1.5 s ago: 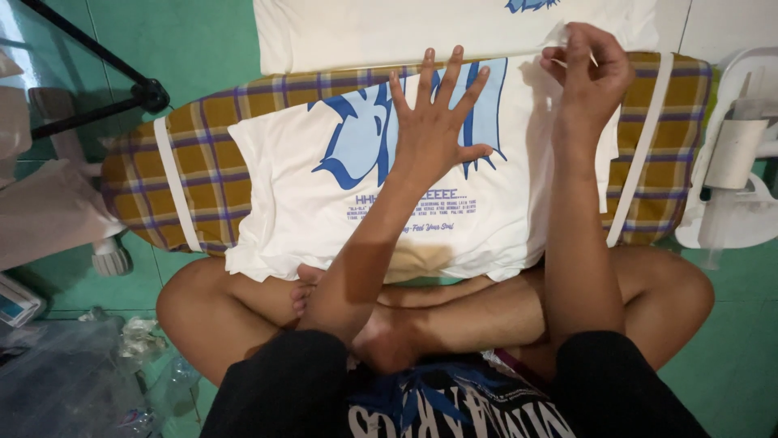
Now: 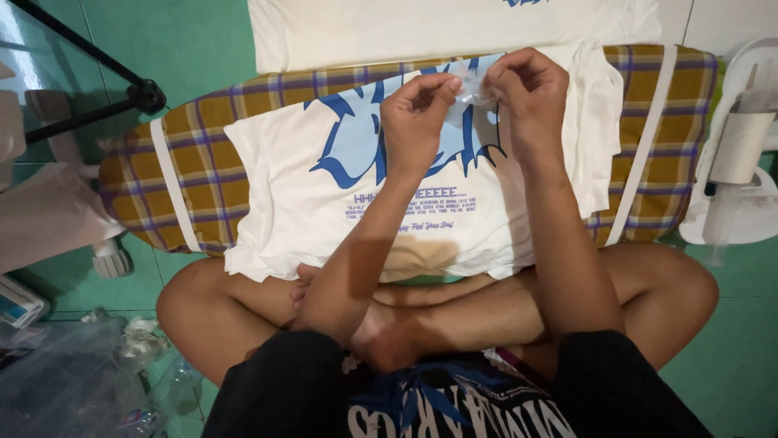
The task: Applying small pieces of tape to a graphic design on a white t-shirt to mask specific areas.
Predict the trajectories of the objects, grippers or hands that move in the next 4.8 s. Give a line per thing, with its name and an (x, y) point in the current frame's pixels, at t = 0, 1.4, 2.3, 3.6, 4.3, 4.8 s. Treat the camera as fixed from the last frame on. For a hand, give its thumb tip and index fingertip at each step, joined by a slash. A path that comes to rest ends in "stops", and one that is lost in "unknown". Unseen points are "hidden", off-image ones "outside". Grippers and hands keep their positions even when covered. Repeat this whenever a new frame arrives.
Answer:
small piece of clear tape: (472, 88) (467, 88) (502, 72) (482, 82) (483, 117) (475, 86)
left hand: (457, 84)/(456, 78) (456, 89)/(457, 94) (447, 84)/(446, 86) (465, 109)/(457, 98) (484, 143)/(465, 47) (487, 136)/(464, 51)
right hand: (491, 68)/(491, 74) (479, 74)/(475, 87) (508, 58)/(517, 57) (480, 85)/(490, 75) (491, 107)/(490, 104) (489, 75)/(490, 67)

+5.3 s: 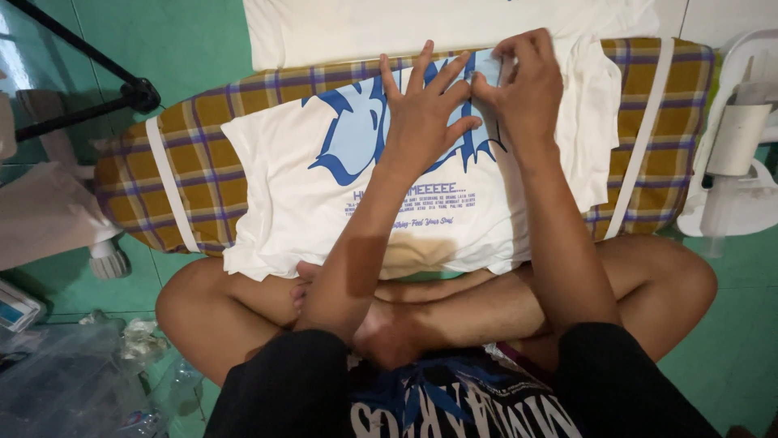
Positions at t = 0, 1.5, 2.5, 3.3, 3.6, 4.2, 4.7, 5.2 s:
small piece of clear tape: (483, 68) (492, 57) (484, 79) (554, 51) (552, 85) (547, 145) (575, 171) (468, 170)
left hand: (478, 119)/(474, 90) (475, 129)/(464, 46) (459, 135)/(472, 82) (442, 136)/(440, 55) (402, 110)/(405, 82) (463, 201)/(447, 147) (424, 244)/(425, 204) (421, 204)/(410, 129)
right hand: (480, 78)/(494, 61) (506, 51)/(503, 59) (487, 85)/(492, 74) (594, 27)/(586, 27) unknown

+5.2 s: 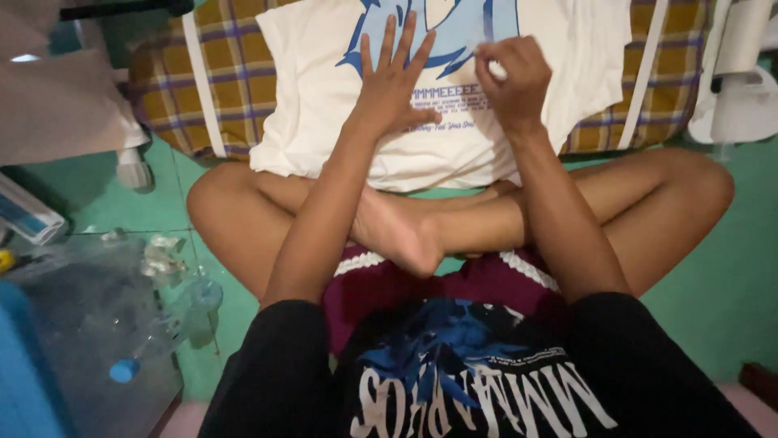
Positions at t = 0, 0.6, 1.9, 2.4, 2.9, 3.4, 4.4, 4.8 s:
small piece of clear tape: (489, 61) (451, 77) (446, 79) (459, 58) (462, 66) (524, 22) (571, 15) (573, 10)
left hand: (439, 117)/(431, 30) (441, 123)/(435, 31) (443, 125)/(438, 33) (441, 128)/(454, 41) (439, 128)/(437, 33) (440, 122)/(453, 89) (402, 69)/outside (316, 21)/outside
right hand: (479, 48)/(481, 50) (450, 84)/(452, 69) (449, 81)/(449, 68) (453, 62)/(456, 48) (473, 58)/(471, 59) (521, 14)/(515, 18) outside outside

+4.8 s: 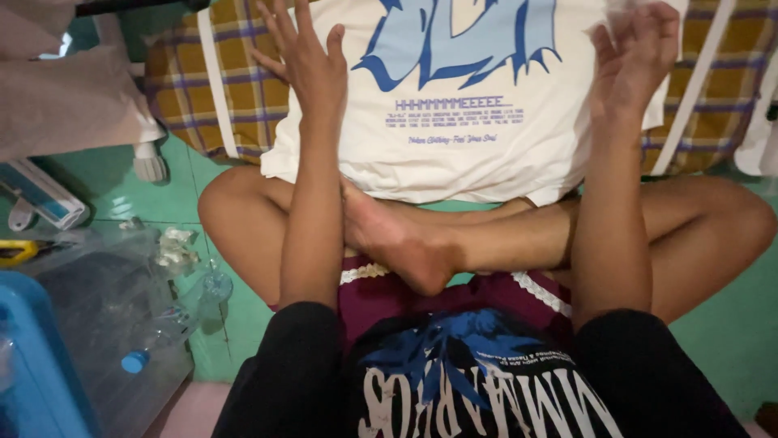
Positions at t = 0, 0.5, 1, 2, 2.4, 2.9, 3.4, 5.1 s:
small piece of clear tape: (615, 24) (565, 36) (492, 35) (490, 62) (503, 61) (493, 34) hidden hidden
left hand: (337, 22)/outside (398, 37)/outside (422, 40)/outside (462, 108)/(474, 33) (461, 111)/(454, 21) (458, 96)/outside (353, 17)/(353, 18) (400, 99)/(349, 24)
right hand: (638, 12)/(648, 15) (570, 18)/(581, 14) (485, 46)/(492, 24) (501, 42)/(505, 41) (516, 63)/(519, 53) (493, 38)/outside (612, 6)/outside (576, 28)/(599, 10)

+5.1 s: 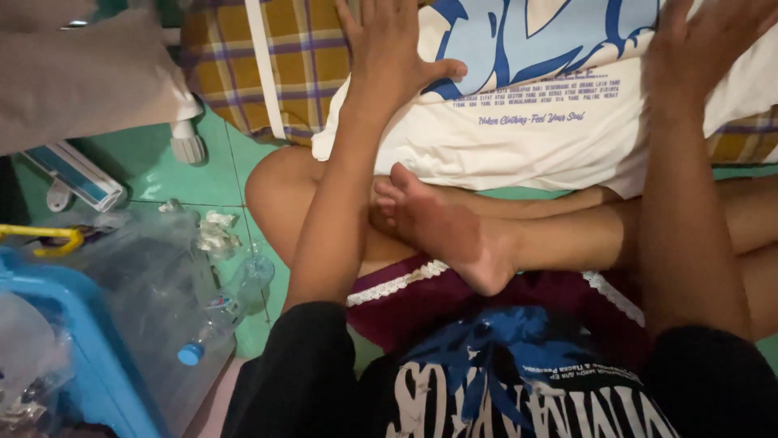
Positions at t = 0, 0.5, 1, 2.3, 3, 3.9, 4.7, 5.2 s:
white t-shirt with large blue graphic: (535, 73) (535, 87) (530, 87) (562, 94) outside (550, 67) (541, 58) (541, 58)
small piece of clear tape: hidden hidden hidden hidden hidden hidden (491, 14) (510, 1)
left hand: (466, 69)/outside (425, 33)/(421, 12) outside (447, 96)/(526, 52) outside (477, 91)/(481, 50) (460, 4)/outside (468, 17)/outside
right hand: outside (676, 65)/(712, 11) (719, 12)/(716, 26) outside unknown

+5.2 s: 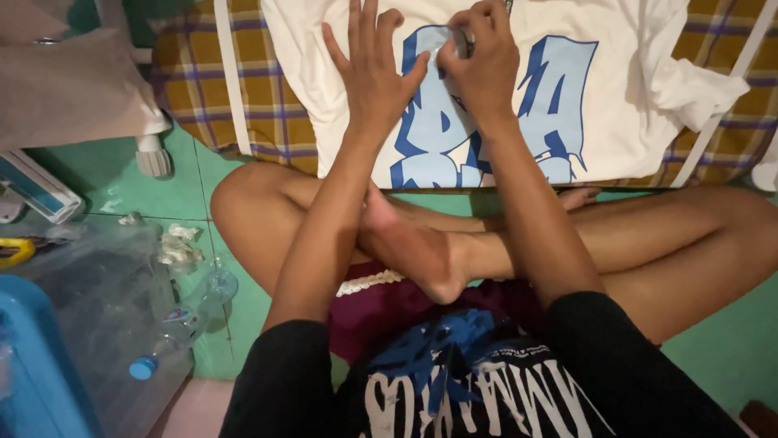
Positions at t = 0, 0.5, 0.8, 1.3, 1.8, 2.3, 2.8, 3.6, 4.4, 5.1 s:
small piece of clear tape: (457, 41) (440, 44) (450, 92) (456, 69) (541, 31) (551, 22) (443, 72) (519, 8) (535, 14) (602, 68)
left hand: (424, 53)/(401, 29) (452, 103)/(432, 17) (447, 110)/(426, 14) (446, 115)/(447, 28) (450, 119)/(446, 27) (462, 103)/(459, 40) (445, 66)/outside (445, 76)/outside (452, 70)/outside (453, 80)/(428, 13)
right hand: (451, 41)/(455, 26) (453, 31)/(455, 32) (456, 83)/(457, 76) (467, 54)/(471, 46) (547, 4)/outside outside/(576, 6) (456, 51)/(457, 48) (525, 6)/(528, 7) (554, 16)/(558, 14) (631, 59)/(634, 70)

